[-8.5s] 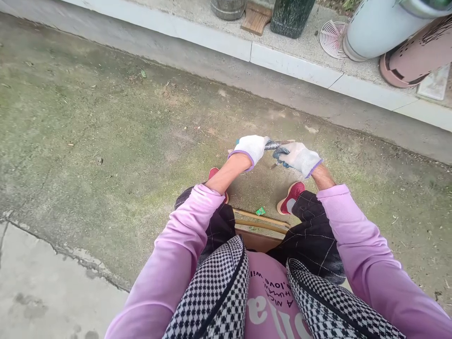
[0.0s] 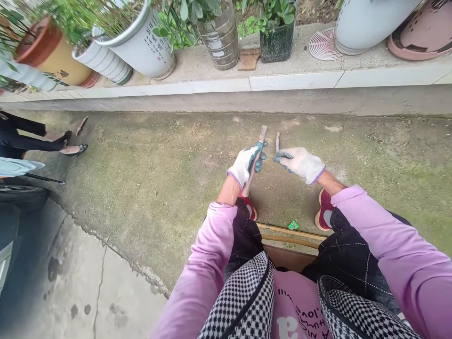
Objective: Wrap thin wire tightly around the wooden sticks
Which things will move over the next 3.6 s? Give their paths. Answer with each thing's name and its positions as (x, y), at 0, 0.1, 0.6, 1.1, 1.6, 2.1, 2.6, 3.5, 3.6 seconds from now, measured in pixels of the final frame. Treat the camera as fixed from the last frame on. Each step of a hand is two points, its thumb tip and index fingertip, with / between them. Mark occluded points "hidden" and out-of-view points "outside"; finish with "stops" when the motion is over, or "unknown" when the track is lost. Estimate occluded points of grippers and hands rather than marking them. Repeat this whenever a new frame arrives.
wooden stick with thin wire band: (254, 161) (259, 156) (281, 165) (276, 161) (272, 158) (279, 166) (276, 156) (270, 157) (277, 166)
left hand: (263, 145)/(268, 147) (265, 148)/(267, 149) (282, 177)/(285, 174) unknown
right hand: (277, 159)/(274, 163) (276, 161)/(274, 164) (292, 151)/(288, 153) (286, 162)/(284, 163) (278, 167)/(277, 172) (280, 164)/(283, 163) (273, 153)/(279, 151) (285, 155)/(285, 160) (290, 154)/(291, 158)

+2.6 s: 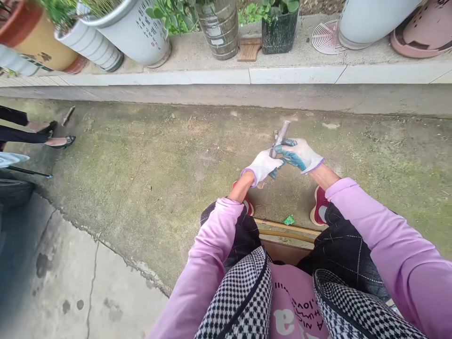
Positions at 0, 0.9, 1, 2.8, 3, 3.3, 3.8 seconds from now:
wooden stick with thin wire band: (275, 152) (269, 152) (275, 162) hidden (293, 162) (259, 133) (275, 166)
left hand: (282, 160)/(282, 158) (259, 159)/(262, 160) (263, 166)/(266, 168) unknown
right hand: (272, 148)/(278, 146) (284, 150)/(284, 155) (289, 149)/(289, 153) (301, 136)/(297, 139) (295, 146)/(293, 152) (276, 165)/(273, 169) (286, 152)/(284, 155)

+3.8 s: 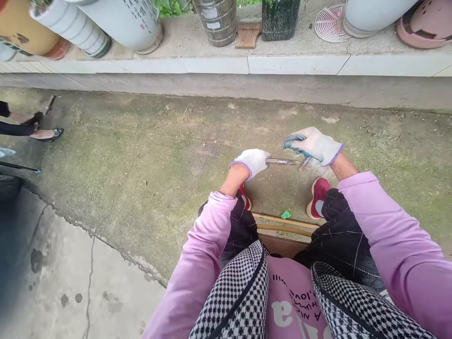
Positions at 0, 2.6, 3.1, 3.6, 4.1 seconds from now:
wooden stick with thin wire band: (273, 161) (276, 135) (271, 157) (269, 122) (240, 113)
left hand: (265, 166)/(266, 164) (268, 147)/(271, 144) (262, 163)/(264, 162) (271, 138)/(271, 131) (251, 116)/(247, 114)
right hand: (285, 146)/(283, 149) (277, 149)/(280, 150) (283, 150)/(283, 152) (275, 143)/(279, 145) (271, 148)/(277, 150)

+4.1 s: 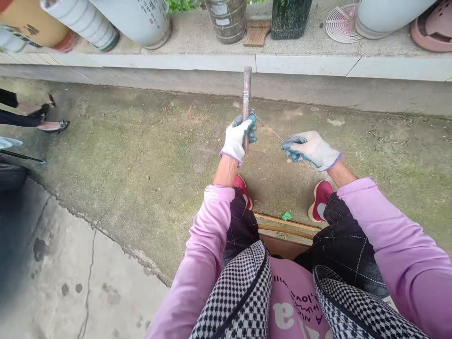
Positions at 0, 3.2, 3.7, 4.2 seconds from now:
wooden stick with thin wire band: (246, 111) (279, 144) (250, 142) hidden
left hand: (257, 115)/(253, 113) (273, 161)/(275, 156) (246, 148)/(247, 146) unknown
right hand: (276, 148)/(282, 150) (308, 134)/(301, 138) (288, 156)/(284, 158) (300, 146)/(295, 149)

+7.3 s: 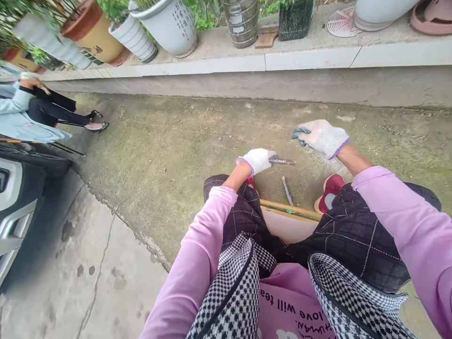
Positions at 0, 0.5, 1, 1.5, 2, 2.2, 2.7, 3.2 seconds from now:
wooden stick with thin wire band: (273, 161) (273, 129) (266, 121) (265, 125) (277, 121) (275, 130) (280, 127) (282, 126)
left hand: (269, 165)/(274, 163) (277, 138)/(270, 135) (273, 121)/(263, 121) (272, 125)/(265, 125) (265, 123)/(264, 122) (273, 125)/(273, 125) (273, 130)/(274, 131) (278, 138)/(282, 139)
right hand: (295, 137)/(293, 143) (296, 147)/(293, 153) (280, 136)/(277, 132) (266, 144)/(270, 131) (273, 135)/(275, 133) (272, 144)/(277, 144) (284, 135)/(285, 135) (285, 135)/(285, 137)

